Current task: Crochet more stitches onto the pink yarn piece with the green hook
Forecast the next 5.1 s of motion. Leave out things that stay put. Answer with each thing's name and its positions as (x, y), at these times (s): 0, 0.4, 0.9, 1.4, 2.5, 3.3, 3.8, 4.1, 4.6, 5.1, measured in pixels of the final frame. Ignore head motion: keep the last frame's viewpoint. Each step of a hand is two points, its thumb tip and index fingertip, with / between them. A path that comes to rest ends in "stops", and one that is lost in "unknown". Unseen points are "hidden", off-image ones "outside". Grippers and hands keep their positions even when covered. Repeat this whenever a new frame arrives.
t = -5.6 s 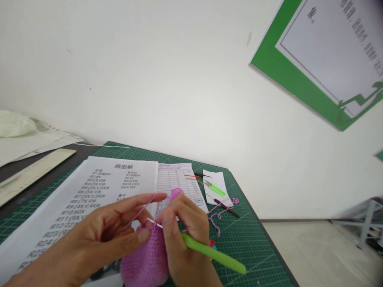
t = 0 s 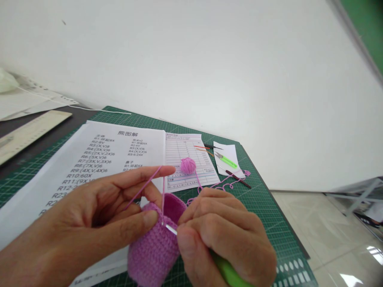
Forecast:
pink crocheted piece: (156, 243) (161, 246) (162, 248) (160, 238) (147, 221) hidden hidden hidden (153, 243) (162, 241)
green crochet hook: (220, 263) (217, 259) (223, 245) (208, 242) (177, 252) (213, 269) (235, 262) (217, 258) (205, 251) (215, 253)
left hand: (160, 217)/(165, 169) (147, 193)/(154, 159) (160, 226)/(164, 176) (164, 212)/(163, 170) (155, 201)/(152, 167) unknown
right hand: (182, 225)/(186, 257) (193, 221)/(184, 238) (175, 199)/(184, 234) (153, 205)/(169, 218) (159, 210)/(160, 219) (179, 227)/(191, 268) (203, 228)/(205, 267) (193, 215)/(204, 259) (181, 223)/(170, 220) (182, 227)/(168, 221)

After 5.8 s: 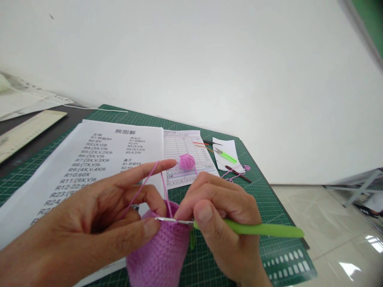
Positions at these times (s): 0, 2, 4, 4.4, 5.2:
pink crocheted piece: (159, 249) (153, 237) hidden (154, 253) (155, 237)
green crochet hook: (233, 227) (233, 253) (238, 259) (211, 257) (195, 248)
left hand: (154, 226)/(159, 165) (152, 196)/(153, 160) unknown
right hand: (193, 205)/(178, 227) (188, 212)/(180, 233) (201, 225)/(180, 242) (186, 220)/(176, 233) (161, 252)/(164, 211)

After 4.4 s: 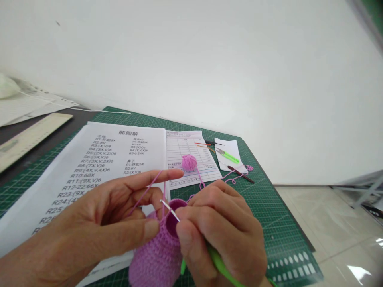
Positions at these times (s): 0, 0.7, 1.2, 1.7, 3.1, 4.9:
pink crocheted piece: (157, 251) (158, 236) (170, 245) (165, 250) (153, 228) (166, 218)
green crochet hook: (212, 255) (197, 246) (233, 248) (249, 241) (201, 246) (203, 243)
left hand: (158, 221)/(167, 172) (168, 217)/(158, 151) (162, 225)/(164, 163) (173, 231)/(173, 165) (155, 201)/(151, 156) (169, 213)/(158, 156)
right hand: (188, 218)/(178, 231) (164, 249)/(166, 210) (206, 218)/(182, 226) (204, 224)/(182, 244) (176, 237)/(172, 214) (188, 207)/(180, 217)

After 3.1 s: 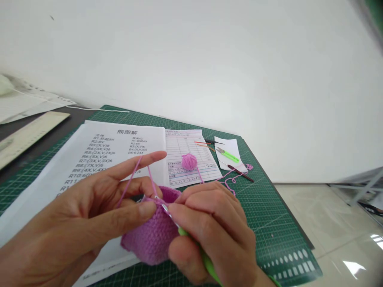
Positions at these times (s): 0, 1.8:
pink crocheted piece: (152, 230) (165, 220)
left hand: (153, 203)/(149, 156) (168, 215)/(156, 156)
right hand: (174, 244)/(171, 217) (187, 211)/(179, 220)

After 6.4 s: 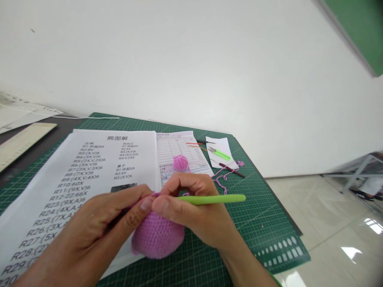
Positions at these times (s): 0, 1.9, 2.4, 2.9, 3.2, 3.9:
pink crocheted piece: (158, 230) (143, 170) (144, 171) (139, 168) (142, 176) (149, 201)
green crochet hook: (200, 200) (161, 140) (162, 141) (160, 137) (168, 147) (182, 170)
left hand: (147, 203)/(144, 230) (137, 158)/(138, 151) (139, 159)/(138, 152) (130, 157)/(131, 151) (134, 164)/(136, 165) (139, 179)/(139, 192)

